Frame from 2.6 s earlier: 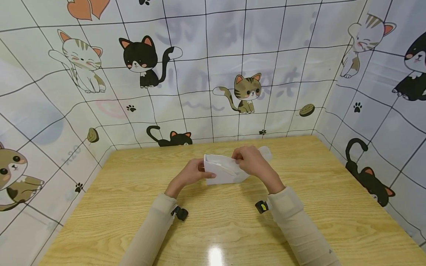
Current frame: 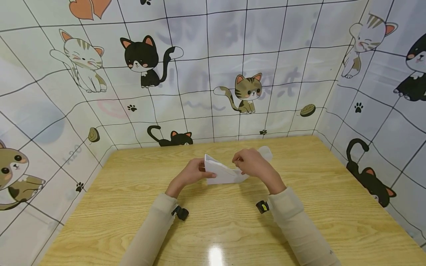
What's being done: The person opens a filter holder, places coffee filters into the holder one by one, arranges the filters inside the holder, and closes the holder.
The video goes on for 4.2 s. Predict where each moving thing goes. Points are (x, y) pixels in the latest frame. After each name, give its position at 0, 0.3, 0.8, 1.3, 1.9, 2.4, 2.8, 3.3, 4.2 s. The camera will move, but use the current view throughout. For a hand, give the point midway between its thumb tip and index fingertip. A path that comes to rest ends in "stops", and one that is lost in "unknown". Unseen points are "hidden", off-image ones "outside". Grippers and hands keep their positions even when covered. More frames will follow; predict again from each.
right hand: (236, 163) (238, 159) (237, 155) (247, 144) (260, 137) (264, 138) (265, 141) (266, 143) (267, 153)

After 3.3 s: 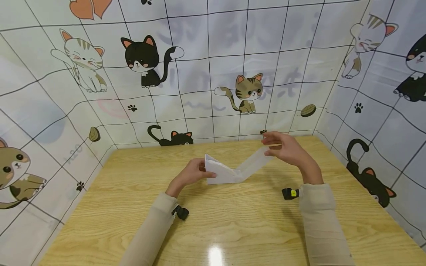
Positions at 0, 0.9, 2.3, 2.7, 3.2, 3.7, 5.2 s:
right hand: (267, 143) (267, 153) (262, 151) (261, 150) (260, 150) (258, 149) (255, 149)

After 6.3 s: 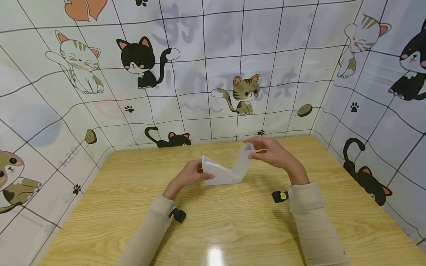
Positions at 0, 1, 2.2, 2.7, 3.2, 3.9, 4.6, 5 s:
right hand: (249, 149) (247, 149) (246, 149) (245, 149) (244, 149) (242, 149) (240, 150) (239, 150)

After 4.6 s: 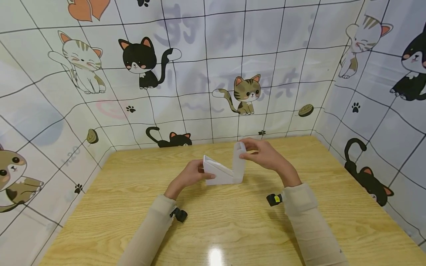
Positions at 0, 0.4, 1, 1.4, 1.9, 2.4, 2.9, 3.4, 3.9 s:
right hand: (241, 150) (240, 150) (239, 151) (237, 152) (237, 152) (236, 152) (235, 152) (234, 153) (231, 154)

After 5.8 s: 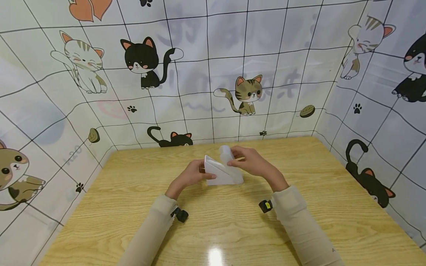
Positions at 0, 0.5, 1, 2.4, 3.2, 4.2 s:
right hand: (229, 158) (229, 160) (228, 161) (227, 165) (227, 167) (227, 169)

